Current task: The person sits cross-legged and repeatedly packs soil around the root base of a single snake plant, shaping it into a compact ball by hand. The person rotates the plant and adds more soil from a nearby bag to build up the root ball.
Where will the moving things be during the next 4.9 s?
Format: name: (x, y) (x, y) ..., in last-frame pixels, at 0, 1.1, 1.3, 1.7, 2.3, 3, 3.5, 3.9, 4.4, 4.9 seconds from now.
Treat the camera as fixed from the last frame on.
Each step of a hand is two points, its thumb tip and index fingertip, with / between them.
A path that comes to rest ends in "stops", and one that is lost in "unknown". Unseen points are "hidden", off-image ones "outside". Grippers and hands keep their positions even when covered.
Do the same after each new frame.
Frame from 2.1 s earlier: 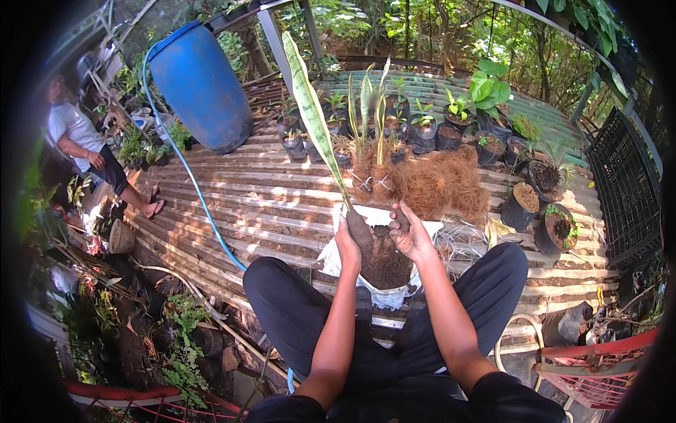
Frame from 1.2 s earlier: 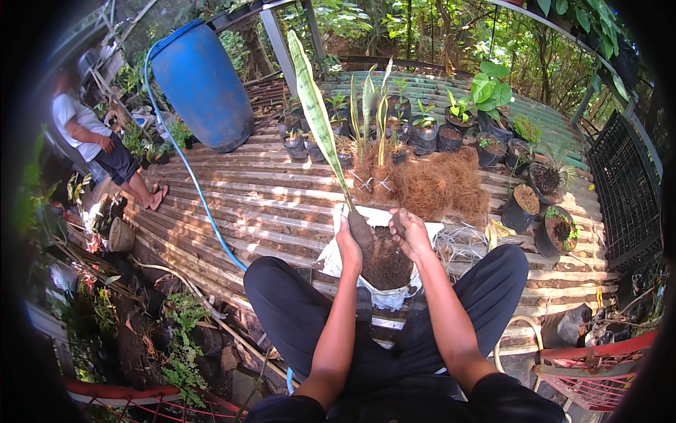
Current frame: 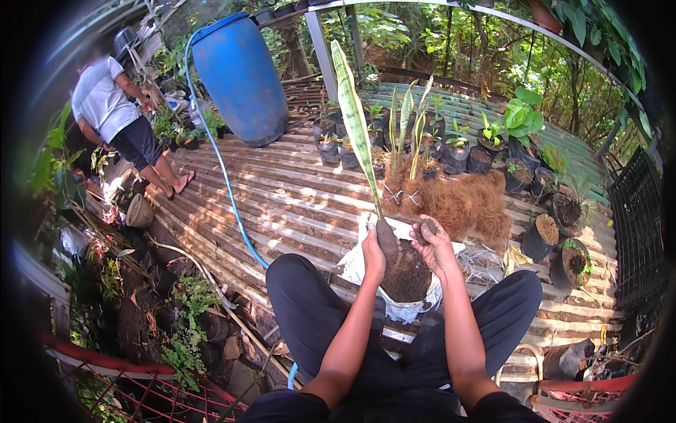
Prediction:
snake plant leaf with soil root ball: (363, 159) (366, 157) (365, 161) (363, 163) (357, 160) (332, 161) (378, 159) (380, 159) (436, 172) (462, 175)
left hand: (366, 225)/(390, 230) (367, 224)/(388, 230) (365, 224)/(386, 229) (375, 224)/(384, 226) (402, 233)/(384, 218) (394, 235)/(374, 218) (408, 236)/(387, 220) (397, 230)/(385, 221) (403, 238)/(389, 223) (400, 235)/(408, 240)
right hand: (423, 226)/(423, 219) (432, 222)/(420, 223) (428, 223)/(419, 222) (419, 228)/(418, 221) (437, 218)/(423, 216) (444, 217)/(424, 216) (440, 220)/(425, 211) (408, 236)/(405, 217) (407, 231)/(407, 231) (416, 229)/(428, 220)

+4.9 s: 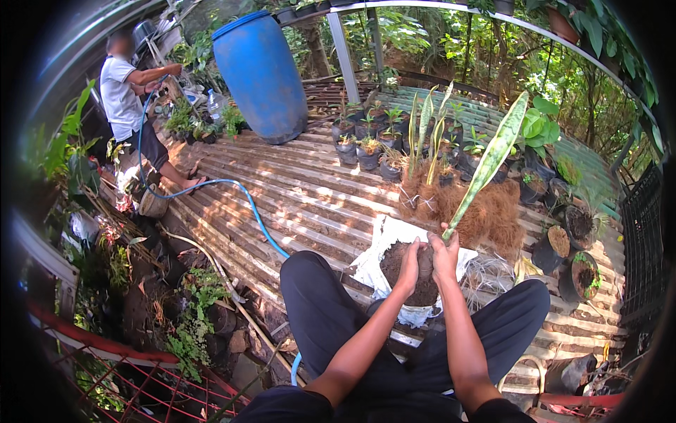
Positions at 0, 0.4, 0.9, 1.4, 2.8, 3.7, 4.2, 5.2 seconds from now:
snake plant leaf with soil root ball: (478, 182) (471, 191) (466, 178) (474, 190) (476, 180) (463, 174) (434, 171) (378, 174)
left hand: (414, 239)/(422, 244) (401, 238)/(413, 240) (409, 239)/(412, 240) (419, 246)/(413, 242) (407, 240)/(427, 243) (408, 244)/(421, 239) (391, 246)/(418, 241) (358, 256)/(392, 243)
right hand: (431, 234)/(443, 226) (431, 230)/(432, 230) (421, 236)/(430, 233) (427, 232)/(430, 236) (432, 228)/(438, 232) (421, 232)/(426, 237) (407, 240)/(415, 246) (377, 249)/(386, 245)

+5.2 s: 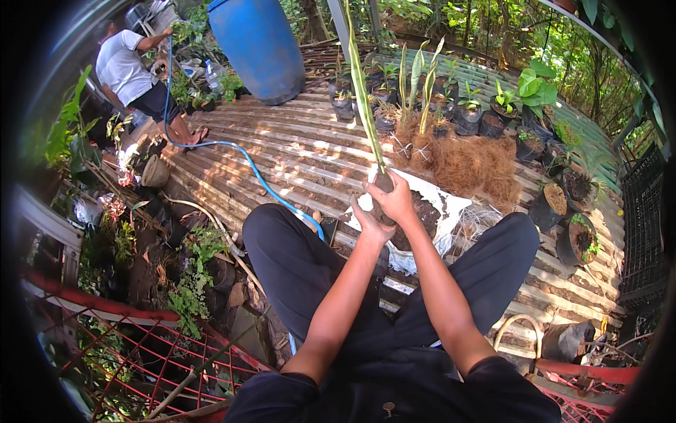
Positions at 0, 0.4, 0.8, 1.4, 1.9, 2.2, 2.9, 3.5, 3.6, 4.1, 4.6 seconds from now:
snake plant leaf with soil root ball: (367, 116) (370, 117) (353, 116) (349, 123) (365, 119) (378, 122) (392, 127) (379, 122) (391, 126) (393, 125) (441, 118)
left hand: (350, 197)/(384, 186) (354, 196)/(388, 182) (350, 201)/(381, 191) (357, 203)/(384, 190) (361, 202)/(387, 190) (359, 199)/(387, 185) (370, 200)/(393, 192) (363, 197)/(388, 193) (357, 201)/(385, 195) (362, 194)/(390, 191) (387, 184)/(413, 186)
right hand: (366, 186)/(375, 183) (370, 183)/(379, 181) (358, 187)/(368, 184) (360, 191)/(368, 187) (368, 188)/(378, 186) (373, 185)/(378, 182) (382, 184)/(387, 193) (368, 193)/(372, 195) (372, 189)/(378, 194) (374, 186)/(377, 190) (406, 171)/(407, 168)

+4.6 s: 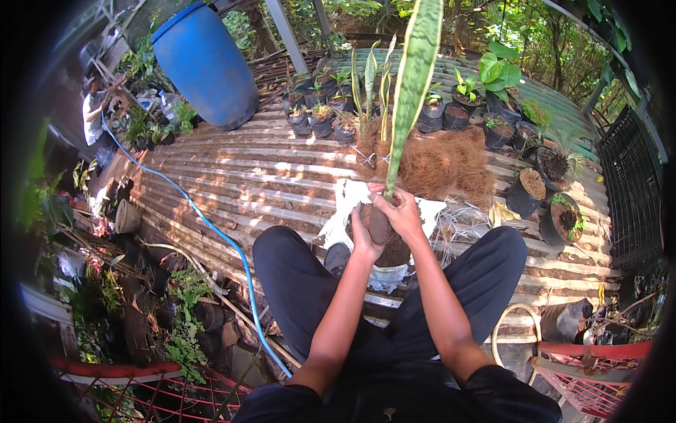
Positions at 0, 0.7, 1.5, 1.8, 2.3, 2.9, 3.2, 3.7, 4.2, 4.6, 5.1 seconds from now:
snake plant leaf with soil root ball: (402, 127) (462, 151) (445, 120) (436, 118) (416, 104) (390, 105) (406, 114) (392, 116) (376, 117) (378, 120) (357, 124)
left hand: (354, 205)/(382, 202) (362, 207)/(390, 210) (357, 208)/(388, 206) (355, 208)/(381, 207) (356, 208)/(382, 203) (368, 204)/(403, 203) (354, 212)/(384, 201) (354, 215)/(386, 205) (353, 215)/(383, 204) (355, 203)/(380, 197) (360, 194)/(371, 196)
right hand: (371, 194)/(372, 188) (405, 183)/(400, 194) (383, 200)/(389, 193) (374, 195)/(384, 201) (367, 215)/(374, 197) (372, 219)/(378, 191) (375, 211)/(381, 198) (369, 218)/(374, 209) (367, 218)/(375, 208) (370, 211)/(378, 200) (397, 186)/(392, 187)

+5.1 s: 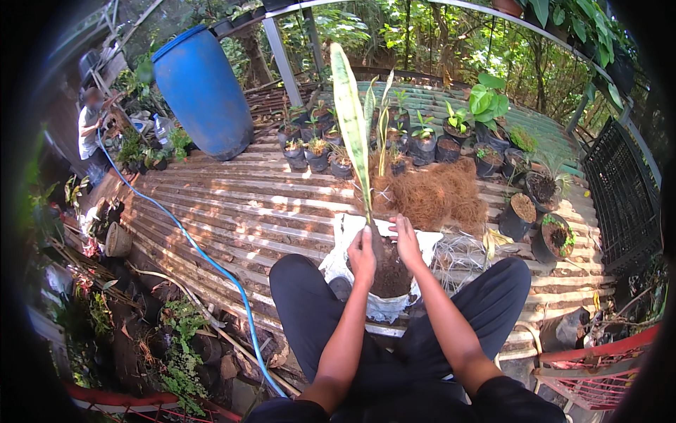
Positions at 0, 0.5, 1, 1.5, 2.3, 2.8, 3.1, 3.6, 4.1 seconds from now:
snake plant leaf with soil root ball: (360, 161) (316, 175) (308, 183) (310, 179) (315, 172) (324, 175) (326, 175) (332, 175) (331, 177)
left hand: (364, 229)/(374, 230) (331, 228)/(346, 229) (324, 231)/(341, 234) (327, 231)/(343, 234) (332, 228)/(345, 229) (336, 229)/(350, 231) (338, 229)/(349, 232) (344, 230)/(353, 233) (343, 230)/(353, 233)
right hand: (398, 220)/(392, 220) (386, 275)/(398, 259) (360, 268)/(370, 245) (361, 278)/(369, 262) (380, 256)/(393, 258) (385, 242)/(389, 242) (391, 235)/(387, 240) (394, 227)/(399, 244) (391, 230)/(387, 234)

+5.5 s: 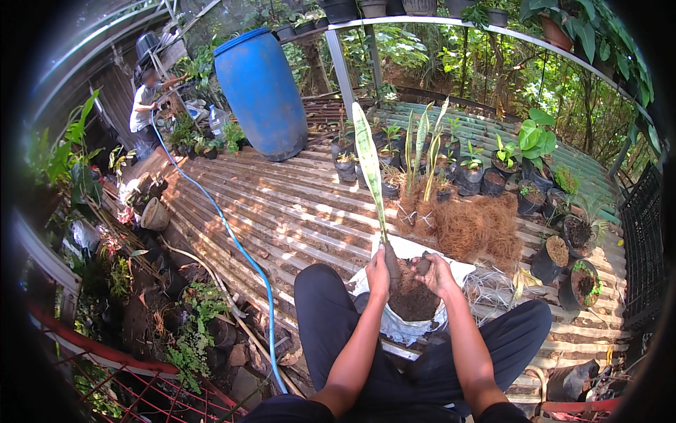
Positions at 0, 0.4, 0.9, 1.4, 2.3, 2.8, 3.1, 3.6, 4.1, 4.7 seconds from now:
snake plant leaf with soil root ball: (376, 195) (376, 195) (377, 194) (376, 194) (372, 193) (364, 193) (365, 192) (365, 191) (397, 185) (433, 183)
left hand: (379, 247)/(388, 252) (379, 247)/(387, 252) (380, 247)/(390, 251) (379, 247)/(389, 251) (376, 247)/(389, 251) (369, 245)/(386, 245) (375, 244)/(386, 245) (396, 251)/(392, 251) (414, 261)/(407, 252) (399, 259)/(395, 247)
right hand: (428, 251)/(421, 255) (431, 249)/(422, 253) (426, 253)/(420, 254) (424, 257)/(419, 252) (431, 247)/(420, 250) (426, 246)/(414, 249) (425, 245)/(413, 246) (393, 263)/(402, 245) (418, 249)/(420, 241) (405, 260)/(405, 260)

